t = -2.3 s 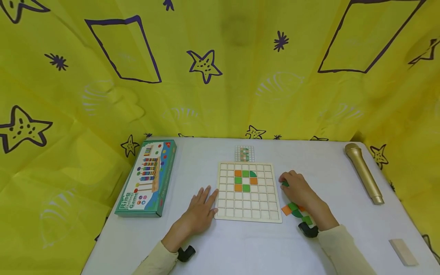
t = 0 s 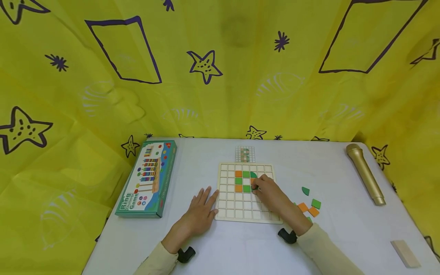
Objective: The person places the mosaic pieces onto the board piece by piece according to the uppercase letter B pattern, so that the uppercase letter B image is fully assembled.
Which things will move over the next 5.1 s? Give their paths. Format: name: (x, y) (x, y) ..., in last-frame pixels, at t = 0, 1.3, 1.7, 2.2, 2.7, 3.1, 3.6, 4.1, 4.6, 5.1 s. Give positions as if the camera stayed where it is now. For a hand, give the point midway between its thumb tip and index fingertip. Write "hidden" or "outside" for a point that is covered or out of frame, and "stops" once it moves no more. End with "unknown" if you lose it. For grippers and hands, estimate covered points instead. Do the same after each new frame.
light green square tile: (316, 204) (316, 204) (316, 204) (316, 199) (317, 196) (304, 197) (270, 192) (241, 196) stops
right hand: (257, 192) (314, 200) (326, 201) (320, 198) (321, 197) (307, 198) (272, 194) (243, 199) (241, 201) (255, 196)

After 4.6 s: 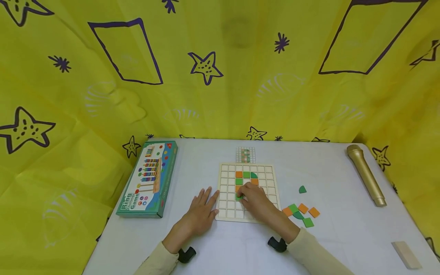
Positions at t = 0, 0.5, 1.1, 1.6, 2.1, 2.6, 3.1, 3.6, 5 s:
orange square tile: (302, 209) (302, 209) (302, 209) (303, 200) (295, 194) (287, 192) (260, 198) (250, 197) (247, 197)
right hand: (242, 201) (255, 196) (310, 207) (308, 202) (298, 196) (289, 194) (263, 199) (254, 201) (291, 189)

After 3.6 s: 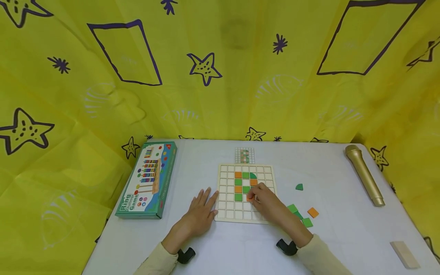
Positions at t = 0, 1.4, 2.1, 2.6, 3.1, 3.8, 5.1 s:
dark green quarter-circle tile: (300, 187) hidden (298, 184) (305, 185) (306, 185) (294, 189) (256, 198)
right hand: (253, 201) (290, 189) (299, 186) (312, 181) (309, 186) (296, 190) (257, 199)

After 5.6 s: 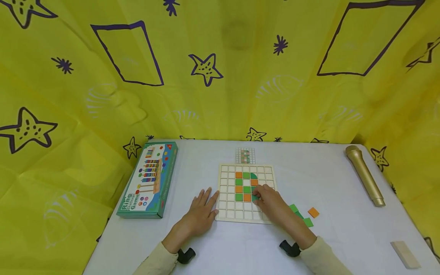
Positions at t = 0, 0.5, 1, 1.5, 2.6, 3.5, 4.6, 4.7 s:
orange square tile: (313, 212) (313, 212) (313, 212) hidden (308, 198) (279, 189) (239, 205) (239, 205)
right hand: (256, 201) (259, 202) (259, 203) (292, 202) (314, 200) (281, 191) (242, 210) (242, 210)

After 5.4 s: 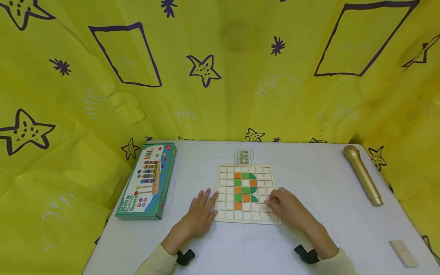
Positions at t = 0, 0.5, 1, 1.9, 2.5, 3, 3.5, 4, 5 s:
light green square tile: (291, 209) (291, 209) (291, 200) (286, 193) (284, 194) (262, 200) (255, 206) stops
dark green quarter-circle tile: (296, 216) (296, 216) (296, 207) hidden hidden (296, 203) stops
right hand: (271, 205) (300, 208) (301, 202) (286, 194) (285, 195) (263, 202) (257, 208) (259, 210) (311, 225)

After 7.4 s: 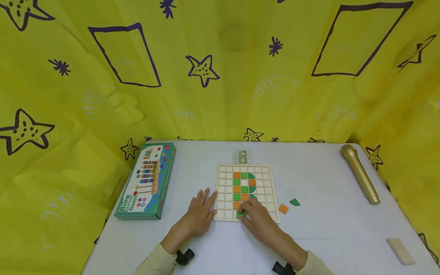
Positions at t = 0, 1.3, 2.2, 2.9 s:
right hand: (243, 218) (261, 210) (286, 211) (285, 206)

